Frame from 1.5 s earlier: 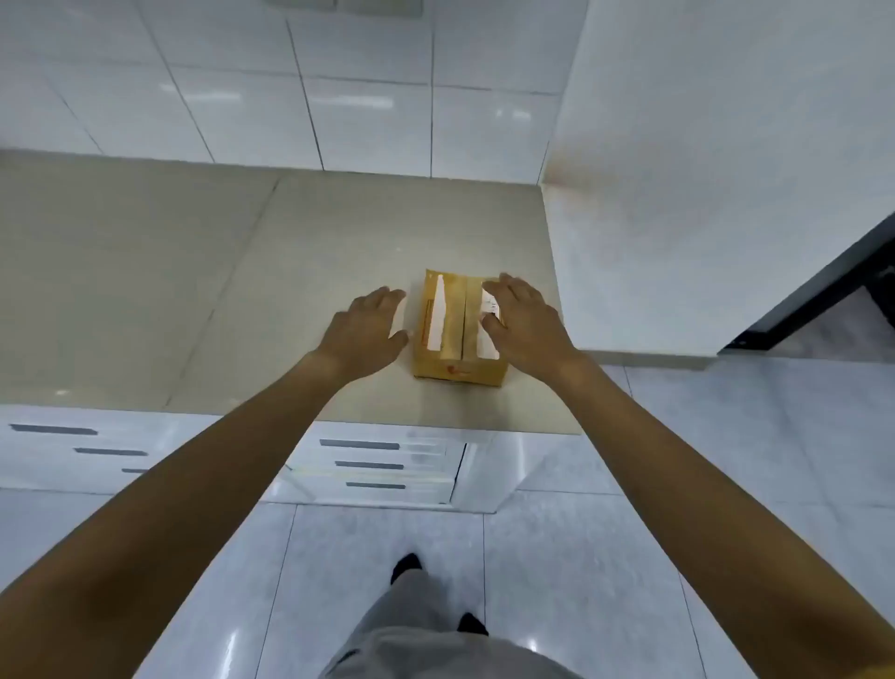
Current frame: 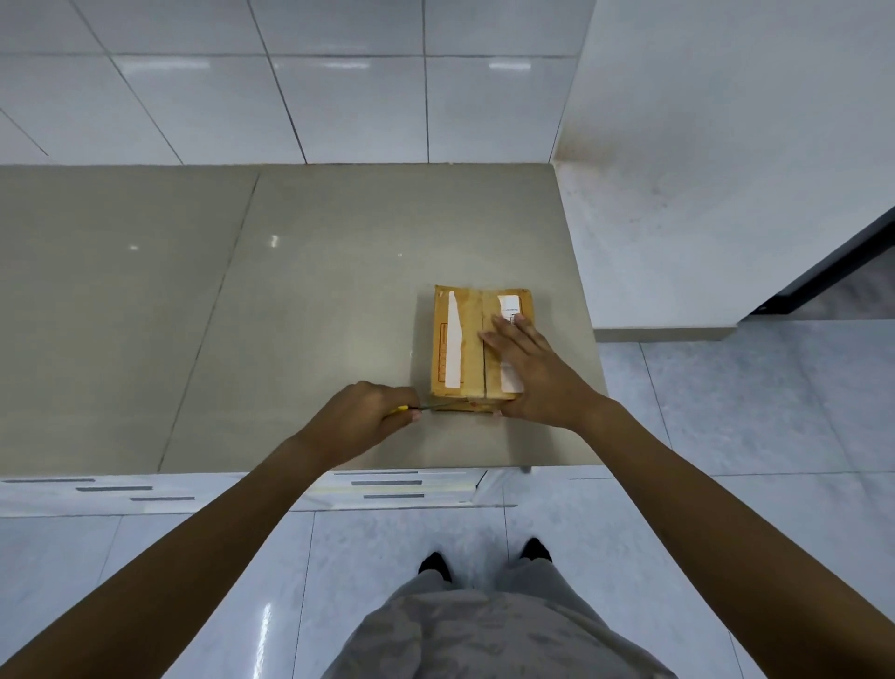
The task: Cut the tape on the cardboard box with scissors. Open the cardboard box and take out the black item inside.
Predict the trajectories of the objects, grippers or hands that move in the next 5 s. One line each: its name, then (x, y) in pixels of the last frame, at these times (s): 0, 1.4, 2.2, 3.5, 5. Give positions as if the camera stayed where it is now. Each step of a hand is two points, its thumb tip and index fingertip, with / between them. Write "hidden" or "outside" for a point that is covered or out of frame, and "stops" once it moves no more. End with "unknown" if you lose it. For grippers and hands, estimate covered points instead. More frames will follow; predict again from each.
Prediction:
yellow-handled scissors: (417, 409) (367, 366) stops
clear tape piece: (482, 343) (487, 323) (668, 266) hidden hidden
left hand: (420, 411)/(418, 411) (498, 359)/(447, 294) (499, 368)/(447, 298) (392, 331)/(381, 279) (464, 417)/(431, 322)
right hand: (491, 410)/(486, 329) (517, 318)/(494, 313) (685, 268)/(666, 247) (499, 352)/(524, 289) (519, 313)/(510, 285)

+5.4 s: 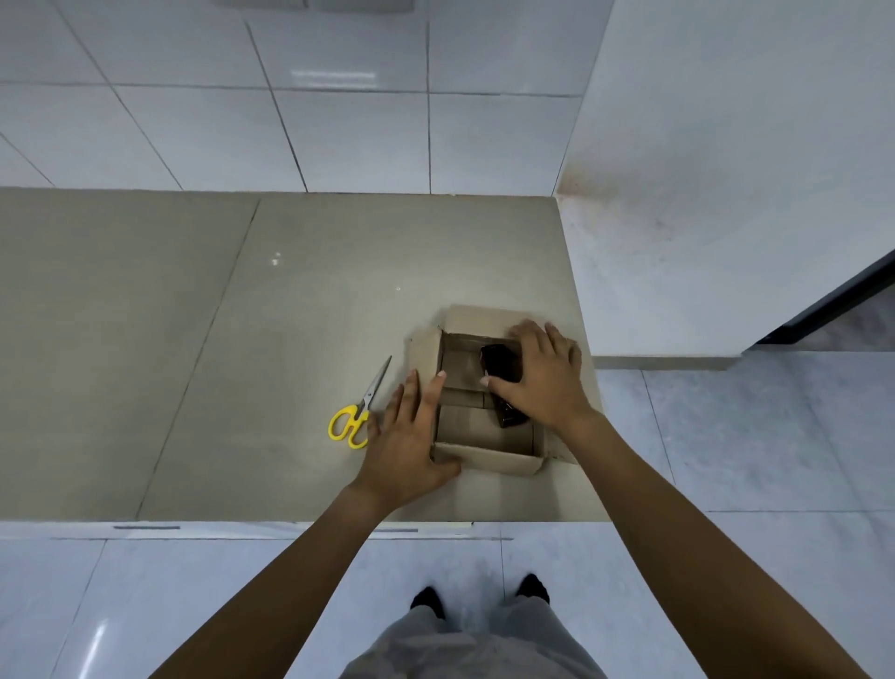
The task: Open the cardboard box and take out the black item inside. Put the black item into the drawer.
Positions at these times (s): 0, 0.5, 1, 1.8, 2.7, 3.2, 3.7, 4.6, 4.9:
small black rectangular item: (503, 384) (494, 378) (472, 428) (405, 490) (408, 519) (374, 559) (390, 561) (361, 568) hidden
white drawer: (396, 529) (396, 529) (396, 529) (396, 529) (345, 550) (352, 574) (355, 568) (342, 540) (349, 526)
left hand: (458, 461)/(439, 369) (459, 455)/(437, 363) (428, 510)/(383, 444) (357, 523)/(385, 526) (342, 568)/(397, 566) (332, 627)/(396, 619) (333, 630)/(396, 617) (310, 573)/(373, 562) (312, 529)/(376, 510)
right hand: (484, 378)/(514, 332) (499, 408)/(523, 378) (480, 458)/(504, 431) (418, 514)/(434, 491) (416, 546)/(434, 526) (388, 581)/(398, 554) (398, 574)/(399, 537) (375, 593)/(378, 552) (393, 576)/(398, 528)

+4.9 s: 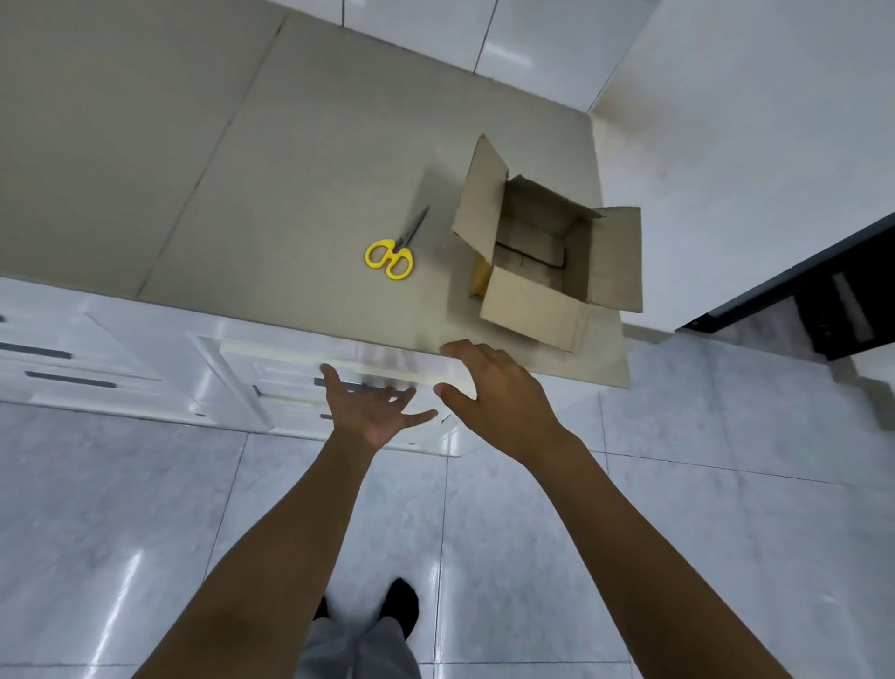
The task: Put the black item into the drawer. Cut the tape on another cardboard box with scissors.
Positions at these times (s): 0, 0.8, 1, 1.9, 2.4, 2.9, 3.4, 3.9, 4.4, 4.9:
yellow-brown cardboard box: (540, 252) (542, 246) (534, 251) (536, 228) (536, 223) (528, 220) (527, 217) (521, 217) (514, 208) (522, 203)
yellow-handled scissors: (399, 246) (399, 246) (399, 246) (399, 246) (406, 247) (484, 145) (493, 149) (495, 163) (437, 259) (423, 280)
translucent packing tape strip: hidden hidden hidden (538, 218) (538, 218) (538, 218) (538, 218) (538, 218) (538, 218) (541, 195)
left hand: (329, 358)/(389, 359) (469, 282)/(522, 234) (472, 274)/(502, 258) (454, 198)/(423, 200) (414, 242)/(413, 243) (483, 136)/(486, 135) (495, 130)/(497, 136) (496, 152)/(510, 153) (446, 253)/(445, 252) (565, 140)/(579, 116)
right hand: (441, 383)/(445, 346) (540, 328)/(535, 312) (563, 337)/(564, 300) (578, 208)/(603, 145) (576, 161)/(593, 122) (563, 160)/(571, 123) (570, 153)/(568, 115) (563, 163)/(565, 113) (569, 154)/(563, 133) (586, 135)/(582, 144)

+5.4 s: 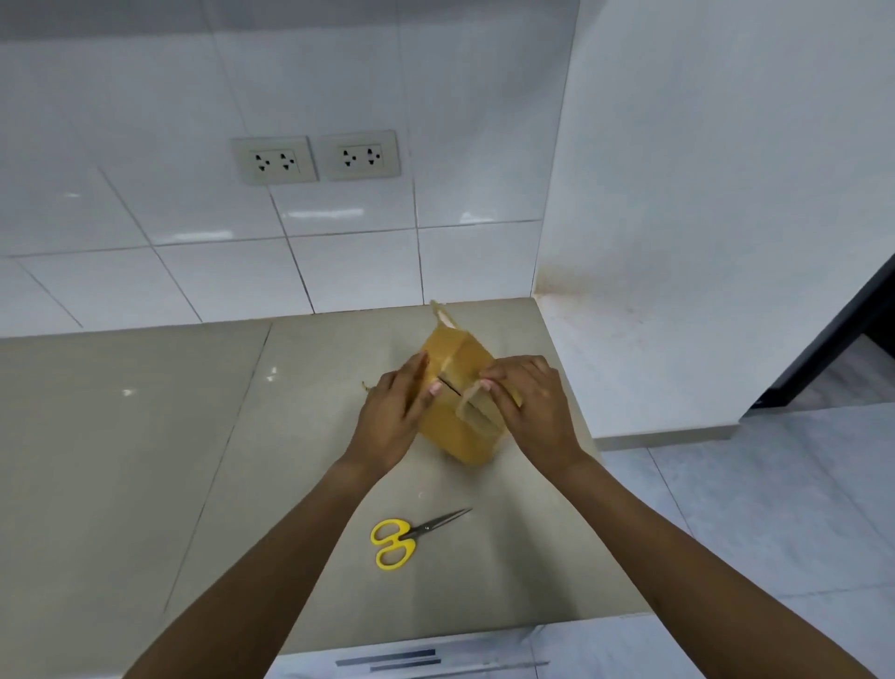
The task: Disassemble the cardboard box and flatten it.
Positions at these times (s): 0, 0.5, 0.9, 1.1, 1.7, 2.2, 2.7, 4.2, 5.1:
yellow-brown cardboard box: (463, 395) (452, 416) (441, 426) (445, 451) (445, 453) (443, 451) (445, 452) (451, 446) (455, 434)
translucent packing tape strip: (473, 403) (473, 376) (523, 362) (555, 395) (575, 454) (510, 527) (639, 548) hidden hidden
left hand: (434, 383)/(423, 351) (387, 401)/(407, 409) (380, 405)/(389, 413) (386, 428)/(393, 436) (387, 428)/(392, 432) (387, 428)/(391, 432) (387, 428)/(393, 433) (425, 470)/(405, 420) (463, 442)/(390, 412)
right hand: (488, 379)/(484, 376) (489, 360)/(482, 353) (549, 358)/(544, 360) (577, 391)/(572, 391) (593, 442)/(586, 446) (527, 504)/(521, 510) (661, 526)/(658, 528) (500, 453)/(488, 442) (500, 382)/(500, 378)

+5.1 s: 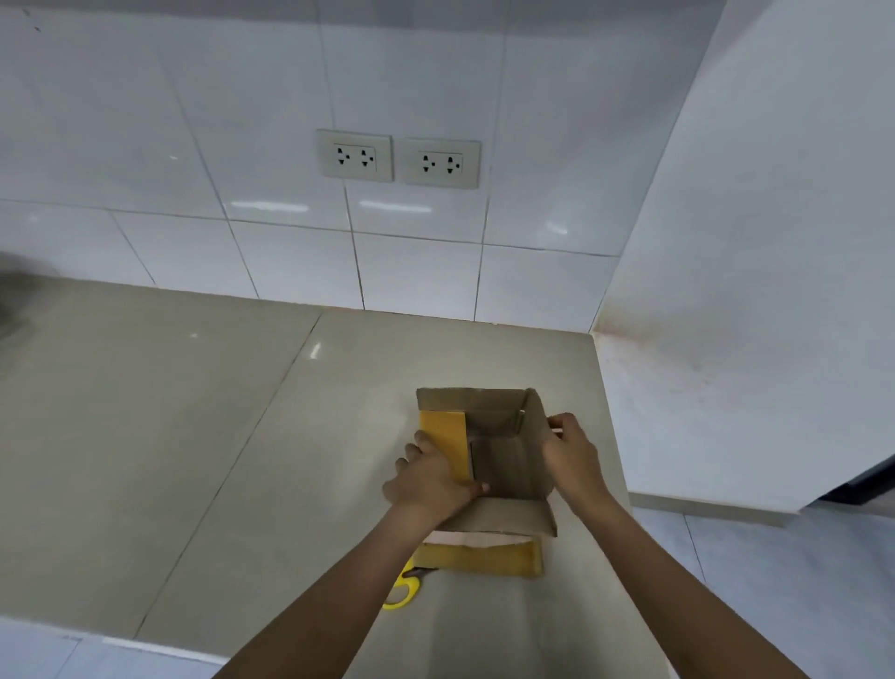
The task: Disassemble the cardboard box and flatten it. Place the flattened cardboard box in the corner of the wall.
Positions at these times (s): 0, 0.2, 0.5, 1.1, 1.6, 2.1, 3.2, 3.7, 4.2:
yellow-brown cardboard box: (482, 473) (481, 474) (473, 463) (490, 458) (482, 496) (473, 493) (485, 489) (530, 502) (669, 642)
left hand: (489, 485)/(419, 432) (465, 471)/(418, 439) (402, 436)/(422, 439) (405, 484)/(438, 449) (429, 521)/(425, 484) (457, 549)/(457, 446) (438, 470)/(380, 467) (452, 489)/(426, 471) (560, 602)/(525, 566)
right hand: (542, 428)/(542, 423) (551, 431)/(550, 430) (549, 428)/(556, 413) (578, 495)/(581, 476) (617, 473)/(602, 443) (469, 503)/(485, 443) (547, 469)/(577, 451) (613, 489)/(629, 458) (816, 662)/(824, 607)

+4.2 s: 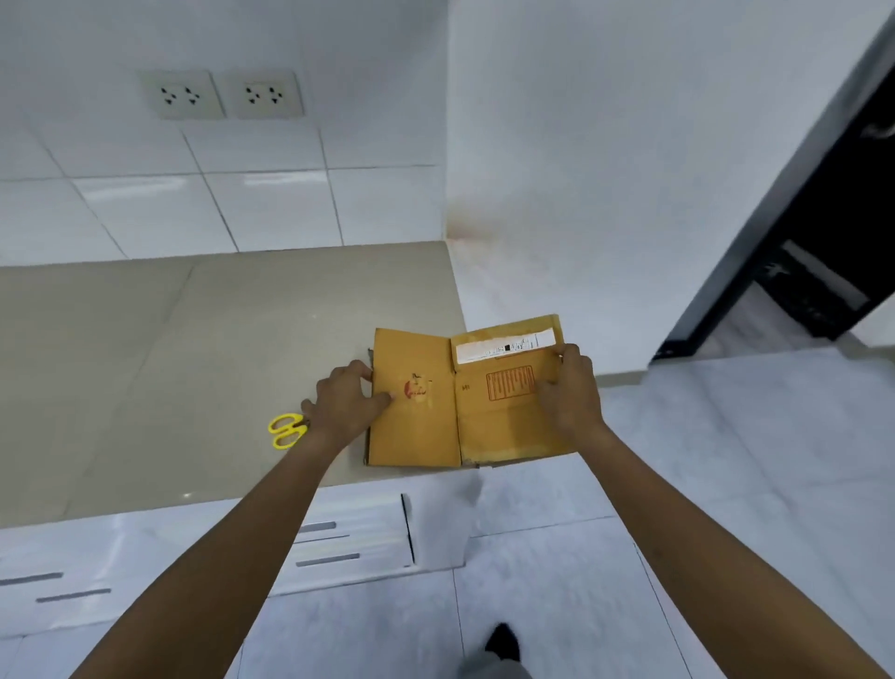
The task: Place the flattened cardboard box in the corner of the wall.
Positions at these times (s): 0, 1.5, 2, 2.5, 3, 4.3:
yellow-brown cardboard box: (467, 396) (679, 381) (662, 338) (641, 304) (584, 354) (546, 419)
left hand: (394, 391)/(372, 380) (612, 369)/(586, 354) (607, 333)/(582, 321) (598, 312)/(574, 298) (553, 362)/(535, 346) (537, 438)/(529, 420)
right hand: (548, 378)/(554, 348) (758, 364)/(750, 340) (725, 322)/(712, 302) (685, 295)/(672, 277) (616, 347)/(612, 336) (560, 427)/(560, 414)

